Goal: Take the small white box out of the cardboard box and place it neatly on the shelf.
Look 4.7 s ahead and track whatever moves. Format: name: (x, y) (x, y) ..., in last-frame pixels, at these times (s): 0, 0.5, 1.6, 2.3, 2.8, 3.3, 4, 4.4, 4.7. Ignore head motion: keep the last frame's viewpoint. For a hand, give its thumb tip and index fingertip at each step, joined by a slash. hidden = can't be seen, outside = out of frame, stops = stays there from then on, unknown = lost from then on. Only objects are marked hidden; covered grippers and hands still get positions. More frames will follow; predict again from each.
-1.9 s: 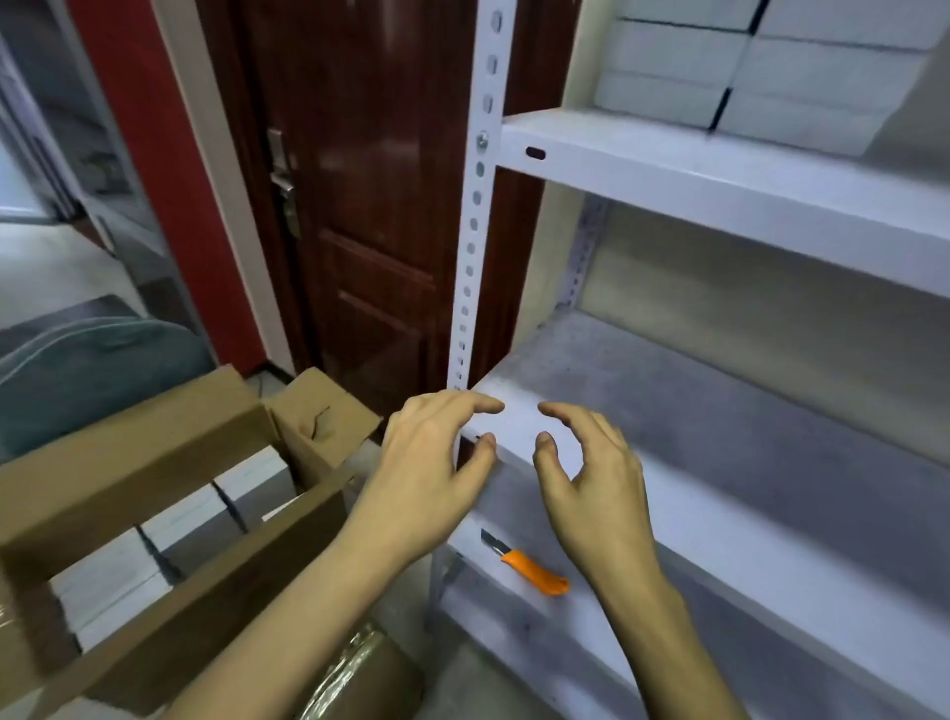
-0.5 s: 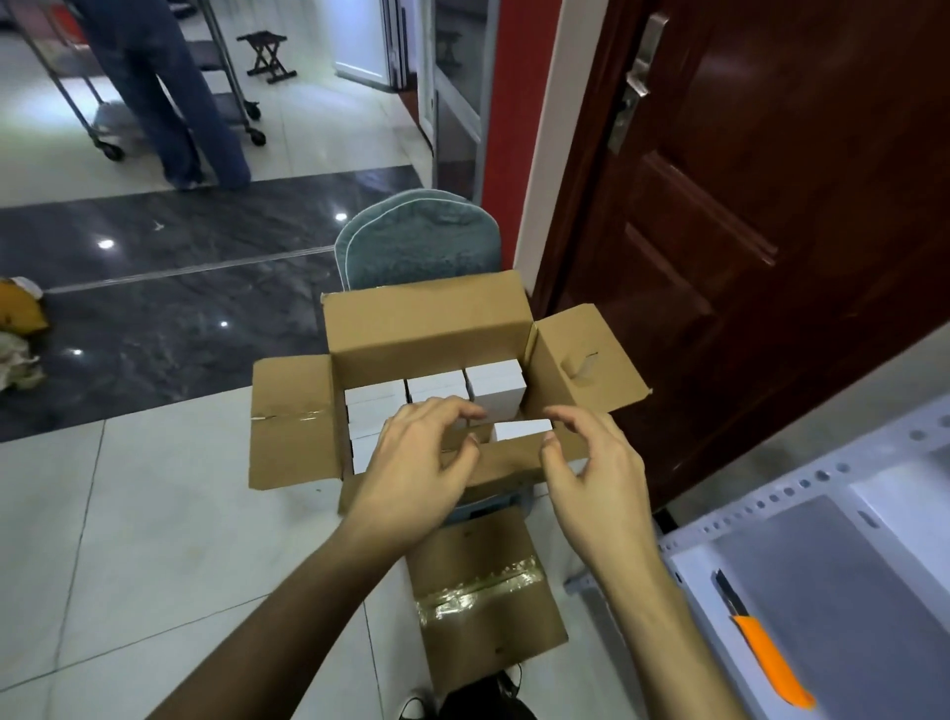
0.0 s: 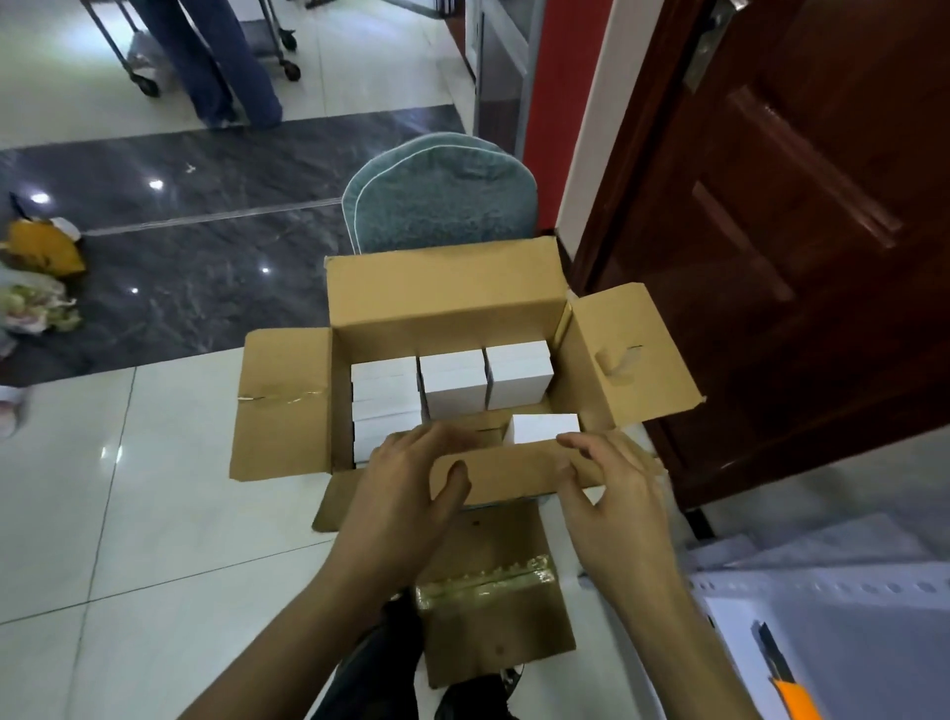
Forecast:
small white box: (454, 382) (454, 382) (454, 382) (454, 378) (455, 392) (451, 394) (473, 398) (487, 377) (503, 380)
small white box: (520, 373) (520, 373) (520, 373) (519, 371) (524, 383) (530, 380) (607, 391) (673, 415) (720, 484)
left hand: (471, 464)/(487, 442) (465, 410)/(476, 396) (471, 384)/(466, 355) (455, 397)/(461, 364) (457, 407)/(461, 364) (455, 416)/(460, 363) (485, 446)/(485, 361) (491, 423)/(511, 321) (479, 450)/(521, 330)
right hand: (560, 463)/(555, 436) (529, 420)/(526, 405) (514, 378)/(514, 351) (517, 390)/(519, 348) (518, 402)/(522, 361) (530, 399)/(532, 354) (601, 434)/(632, 355) (648, 469)/(722, 376) (668, 541)/(801, 447)

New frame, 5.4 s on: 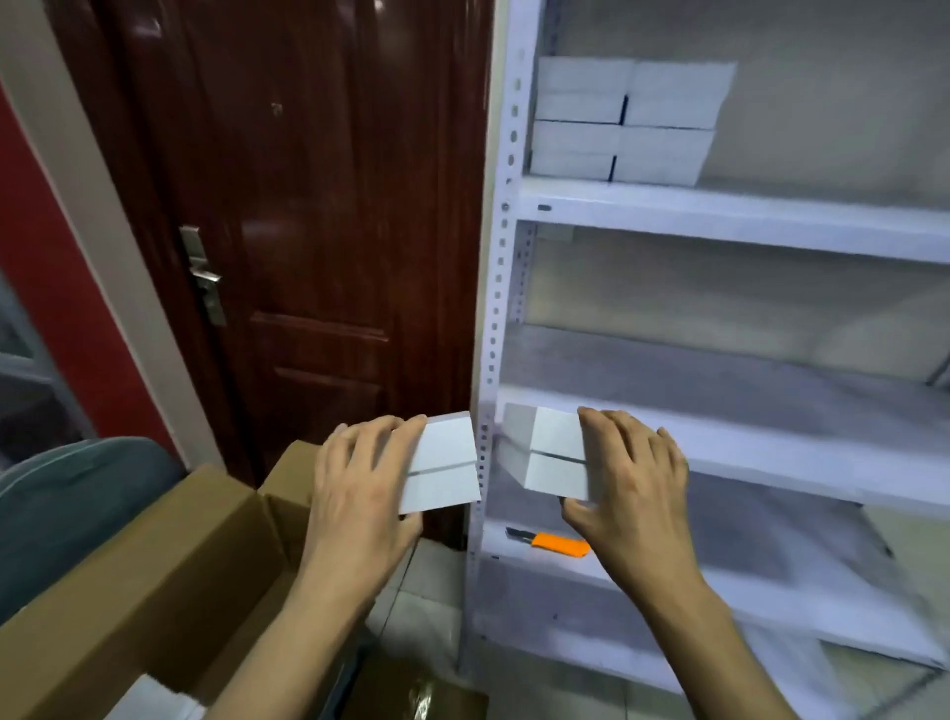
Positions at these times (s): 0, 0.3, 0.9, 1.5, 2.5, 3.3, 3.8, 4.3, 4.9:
small white box: (410, 468) (545, 417) (846, 259) (902, 176) (886, 173) (871, 183) (856, 180) (816, 178) (772, 168)
small white box: (561, 453) (708, 427) outside outside outside (904, 88) (888, 91) (843, 100) (791, 102)
left hand: (425, 516)/(420, 419) (549, 477)/(555, 369) (809, 336)/(892, 189) (840, 248)/(944, 121) (852, 146)/(828, 87) (821, 122)/(808, 120) (800, 125)/(799, 127) (764, 135)/(764, 135) (735, 133)/(731, 136)
right hand: (584, 508)/(592, 418) (712, 486)/(736, 392) outside outside (922, 146)/outside outside outside/(945, 138) (897, 139)/(901, 147) (845, 146)/(841, 156)

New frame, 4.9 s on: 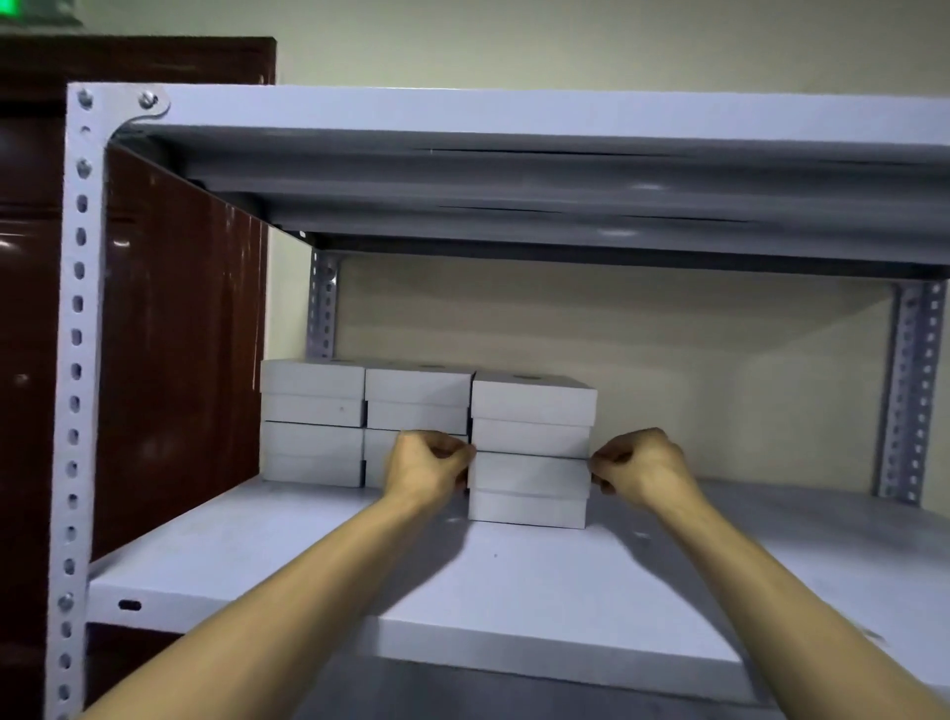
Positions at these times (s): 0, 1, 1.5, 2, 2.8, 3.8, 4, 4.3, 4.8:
small white box: (530, 488) (523, 470) (523, 472) (523, 472) (523, 472) hidden hidden hidden hidden
left hand: (475, 450)/(471, 454) (496, 476)/(509, 460) (491, 486)/(505, 465) (462, 576)/(490, 551) outside unknown
right hand: (601, 466)/(600, 476) (585, 452)/(583, 451) (563, 460)/(555, 429) (559, 556)/(550, 512) outside outside unknown

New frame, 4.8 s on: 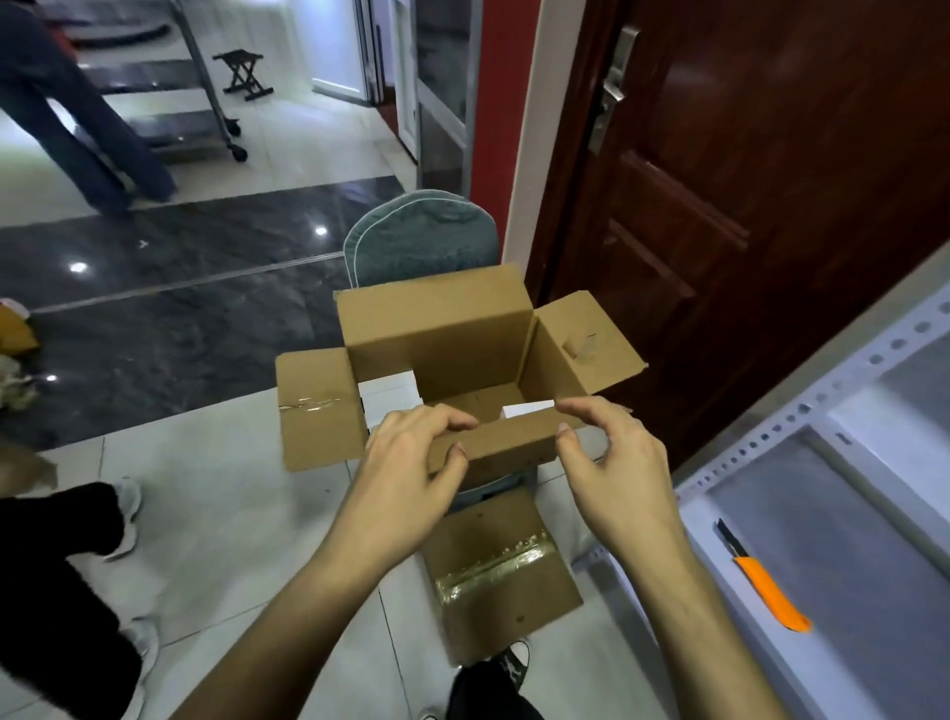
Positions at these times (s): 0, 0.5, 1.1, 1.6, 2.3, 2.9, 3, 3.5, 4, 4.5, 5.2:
small white box: (528, 410) (528, 410) (528, 410) (528, 410) (510, 412) (501, 406) (489, 406) (485, 407) (482, 411) (482, 410) (508, 370)
small white box: hidden hidden (412, 445) (412, 445) (412, 445) (410, 447) (409, 446) (410, 446) (408, 441) (409, 444) (423, 397)
left hand: (461, 444)/(481, 422) (475, 404)/(483, 387) (454, 402)/(459, 390) (419, 422)/(426, 411) (416, 445)/(422, 427) (415, 462)/(422, 425) (414, 462)/(422, 425) (412, 448)/(425, 419) (409, 453)/(422, 415) (408, 457)/(426, 420) (437, 427)/(431, 375)
right hand: (563, 425)/(555, 399) (554, 383)/(544, 368) (535, 387)/(526, 379) (522, 388)/(514, 385) (521, 427)/(507, 400) (488, 395)/(517, 377) (487, 385)/(516, 386) (496, 391)/(508, 380) (500, 423)/(479, 391) (496, 428)/(484, 392) (520, 395)/(505, 347)

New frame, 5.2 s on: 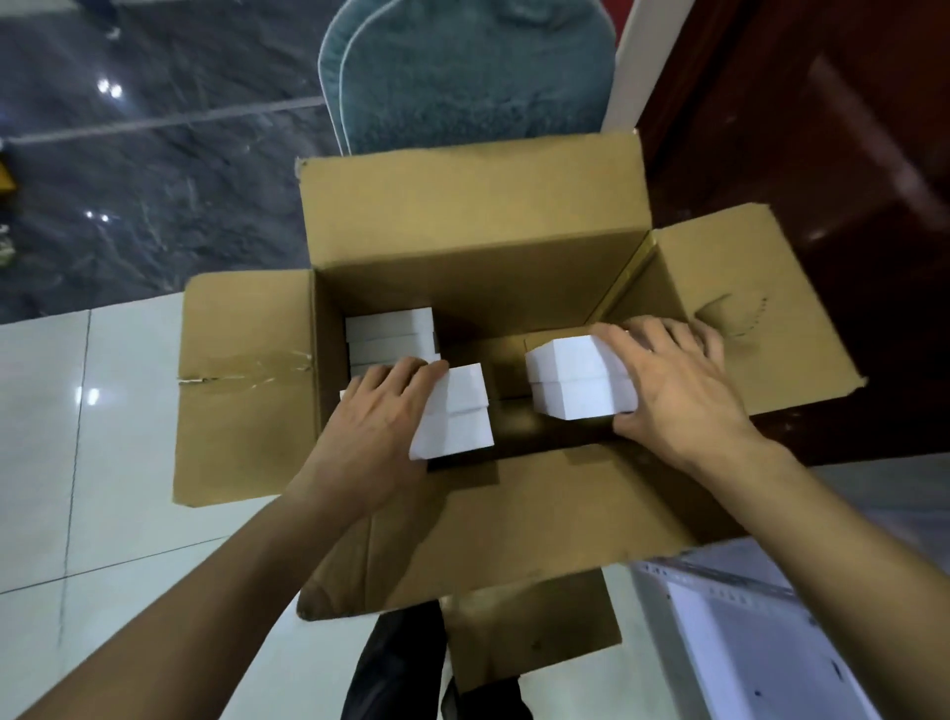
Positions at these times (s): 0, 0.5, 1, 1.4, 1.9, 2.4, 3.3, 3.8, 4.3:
small white box: (597, 377) (758, 396) outside hidden hidden hidden hidden hidden hidden
small white box: (420, 414) (444, 442) hidden hidden hidden hidden hidden hidden hidden
left hand: (442, 466)/(443, 362) (478, 515)/(471, 344) (536, 495)/(681, 123) unknown
right hand: (608, 421)/(597, 323) (748, 467)/(786, 305) outside unknown

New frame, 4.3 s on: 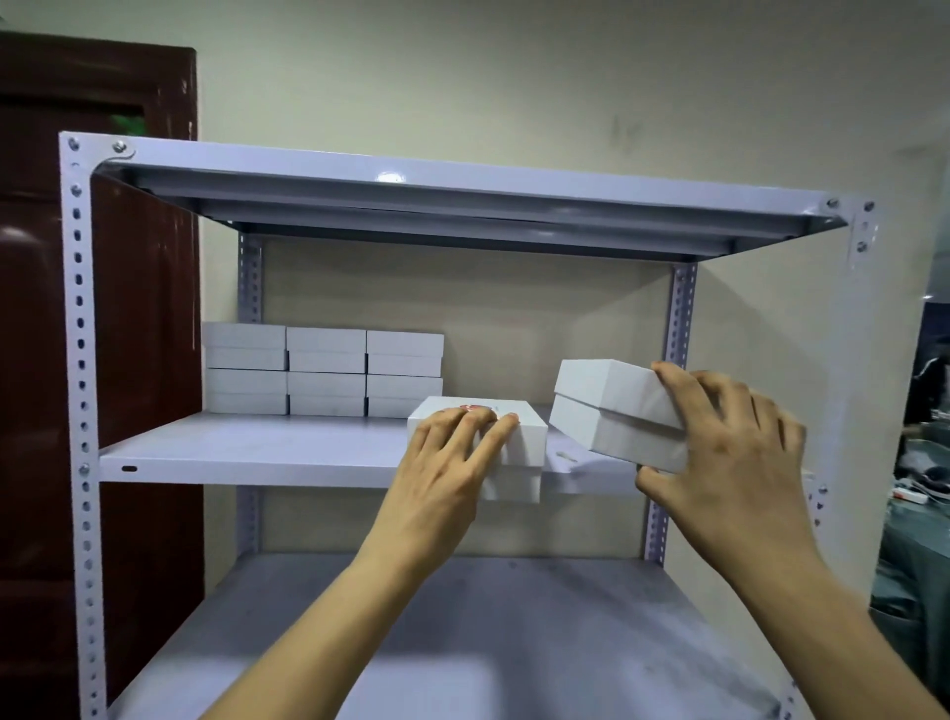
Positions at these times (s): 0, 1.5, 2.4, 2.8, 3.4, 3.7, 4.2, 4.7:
small white box: (635, 416) (500, 378) (489, 372) (488, 368) (488, 361) (488, 358) stops
small white box: (477, 448) (487, 444) (480, 429) (482, 420) (485, 406) (486, 400) (481, 395) (482, 393)
left hand: (444, 495)/(501, 423) (438, 405)/(438, 401) (434, 397)/(437, 398) (438, 393)/(441, 392) (445, 383)/(443, 392) (451, 393)/(458, 390) (457, 402)/(461, 394) (457, 403)/(460, 391)
right hand: (645, 469)/(667, 369) (537, 400)/(542, 393) (529, 403)/(531, 397) (530, 395)/(532, 399) (529, 390)/(529, 401) (532, 394)/(526, 399) (524, 397)/(519, 393) (514, 397)/(517, 374)

